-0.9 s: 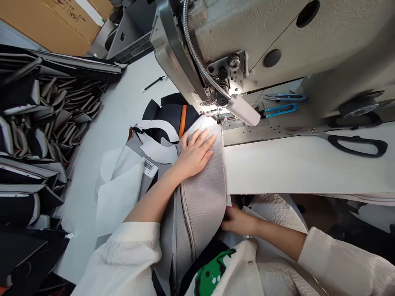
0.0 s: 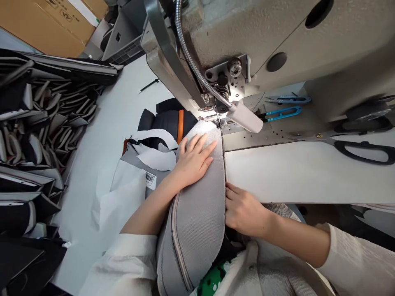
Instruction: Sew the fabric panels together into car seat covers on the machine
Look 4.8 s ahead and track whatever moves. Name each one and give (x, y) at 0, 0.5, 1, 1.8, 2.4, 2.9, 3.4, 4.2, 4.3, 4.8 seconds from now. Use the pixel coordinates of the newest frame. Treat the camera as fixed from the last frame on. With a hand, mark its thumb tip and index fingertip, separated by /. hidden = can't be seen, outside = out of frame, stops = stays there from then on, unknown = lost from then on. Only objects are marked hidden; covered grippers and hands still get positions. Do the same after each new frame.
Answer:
black and grey car seat cover with orange stripe: (182, 187) (179, 174) (181, 174) (180, 173) (180, 167) (178, 157) (179, 158) (182, 169) stops
left hand: (210, 156)/(215, 143) (207, 138)/(215, 132) (216, 176)/(216, 147) (210, 154)/(218, 135) (210, 165)/(216, 146) (211, 146)/(216, 131) (206, 156)/(215, 138) (201, 154)/(214, 139) (202, 154)/(214, 139) (207, 159)/(214, 140)
right hand: (217, 209)/(226, 219) (220, 185)/(219, 186) (220, 198)/(218, 198) (215, 179)/(209, 172) (222, 166)/(218, 164) (222, 150)/(216, 148) (227, 161)/(222, 156) (226, 162)/(222, 157) (226, 161)/(222, 159) (226, 169)/(222, 168)

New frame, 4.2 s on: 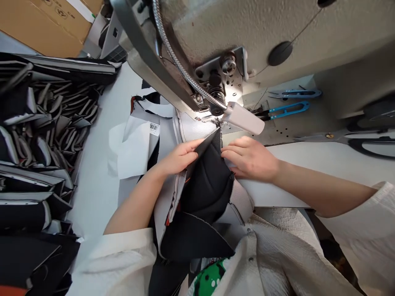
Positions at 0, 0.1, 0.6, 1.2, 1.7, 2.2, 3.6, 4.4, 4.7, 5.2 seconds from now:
black and grey car seat cover with orange stripe: (180, 173) (180, 174) (179, 171) (176, 169) (175, 163) (174, 161) (165, 152) (160, 150) (158, 154) (155, 156)
left hand: (200, 156)/(213, 140) (201, 156)/(213, 139) (206, 160)/(214, 140) (207, 157)/(217, 140) (210, 143)/(218, 132) (198, 152)/(214, 134) (199, 152)/(207, 137) (212, 137)/(217, 134) (203, 146)/(208, 139) (207, 132)/(204, 144)
right hand: (225, 164)/(222, 159) (226, 164)/(222, 161) (227, 171)/(223, 170) (238, 177)/(215, 168) (232, 153)/(216, 150) (219, 167)/(209, 162) (216, 172)/(207, 160) (214, 155)/(209, 145) (215, 154)/(210, 145) (217, 160)/(210, 148)

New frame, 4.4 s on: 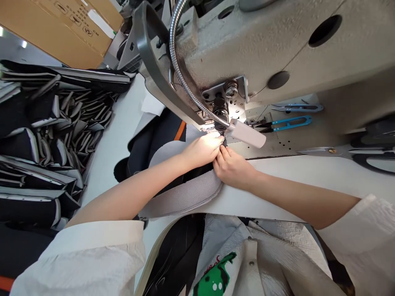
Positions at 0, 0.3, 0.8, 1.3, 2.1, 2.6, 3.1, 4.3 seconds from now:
black and grey car seat cover with orange stripe: (168, 156) (166, 160) (163, 162) (157, 147) (166, 152) (167, 153) (170, 148) (167, 143)
left hand: (217, 146)/(222, 143) (208, 154)/(213, 148) (212, 141)/(209, 153) (202, 142)/(208, 144) (212, 153)/(216, 142) (211, 146)/(205, 154) unknown
right hand: (218, 163)/(214, 153) (220, 163)/(215, 153) (221, 168)/(214, 156) (225, 148)/(222, 150) (223, 165)/(220, 148) (227, 160)/(220, 146) (230, 155)/(221, 147) (221, 168)/(221, 166)

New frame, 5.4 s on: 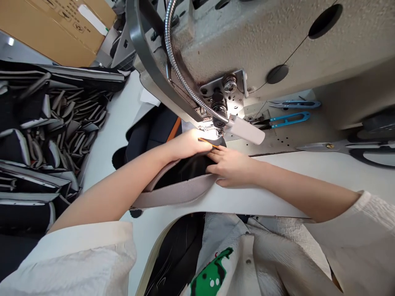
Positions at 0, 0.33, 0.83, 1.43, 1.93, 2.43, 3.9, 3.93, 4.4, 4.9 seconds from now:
black and grey car seat cover with orange stripe: (165, 141) (165, 147) (164, 145) (162, 143) (163, 146) (161, 144) (158, 146) stops
left hand: (211, 149)/(218, 145) (212, 157)/(219, 145) (215, 152)/(218, 152) (206, 151)/(211, 150) (216, 159)/(220, 145) (216, 151)/(218, 138) (215, 147)/(218, 146) (216, 147)/(218, 146) (217, 143)/(219, 137) (199, 149)/(203, 148)
right hand: (217, 179)/(206, 169) (218, 167)/(216, 168) (217, 164)/(215, 162) (208, 188)/(199, 176) (213, 177)/(210, 172) (213, 172)/(207, 167) (230, 145)/(218, 135) (230, 145)/(218, 136) (226, 143)/(221, 135) (214, 192)/(210, 191)

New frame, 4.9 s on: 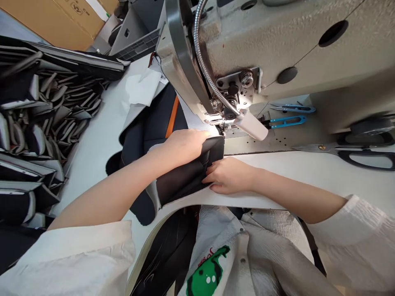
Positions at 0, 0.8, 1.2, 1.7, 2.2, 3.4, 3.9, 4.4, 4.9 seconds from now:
black and grey car seat cover with orange stripe: (164, 140) (161, 141) (160, 145) (152, 145) (149, 159) (165, 157) (166, 158) (165, 155) (164, 143)
left hand: (202, 143)/(206, 144) (215, 144)/(220, 134) (202, 180)/(208, 161) (212, 168)/(206, 144) (181, 212)/(181, 224) (210, 167)/(218, 161) (210, 178)/(222, 167) (212, 175)/(224, 166) (211, 154)/(222, 148)
right hand: (214, 186)/(210, 186) (226, 170)/(218, 166) (223, 170)/(214, 162) (222, 169)/(213, 160) (202, 189)/(192, 183) (217, 201)/(204, 196) (218, 197)/(209, 193) (218, 192)/(210, 188) (213, 180)/(204, 173)

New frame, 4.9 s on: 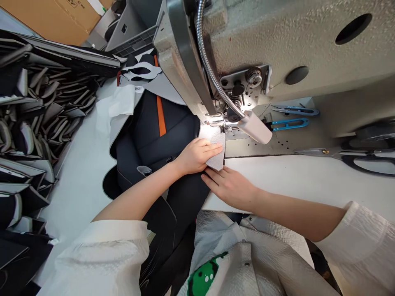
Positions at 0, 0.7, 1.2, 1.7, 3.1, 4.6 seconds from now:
black and grey car seat cover with orange stripe: (162, 144) (161, 135) (161, 131) (159, 131) (160, 100) (156, 176)
left hand: (211, 155)/(222, 150) (215, 149)/(222, 150) (217, 142)/(220, 144) (216, 140)/(220, 143) (201, 112)/(197, 117) (193, 177)/(210, 185)
right hand: (212, 184)/(203, 176) (214, 179)/(209, 166) (221, 167)/(217, 162) (226, 154)/(223, 146) (222, 151)/(223, 147) (202, 158)/(193, 151)

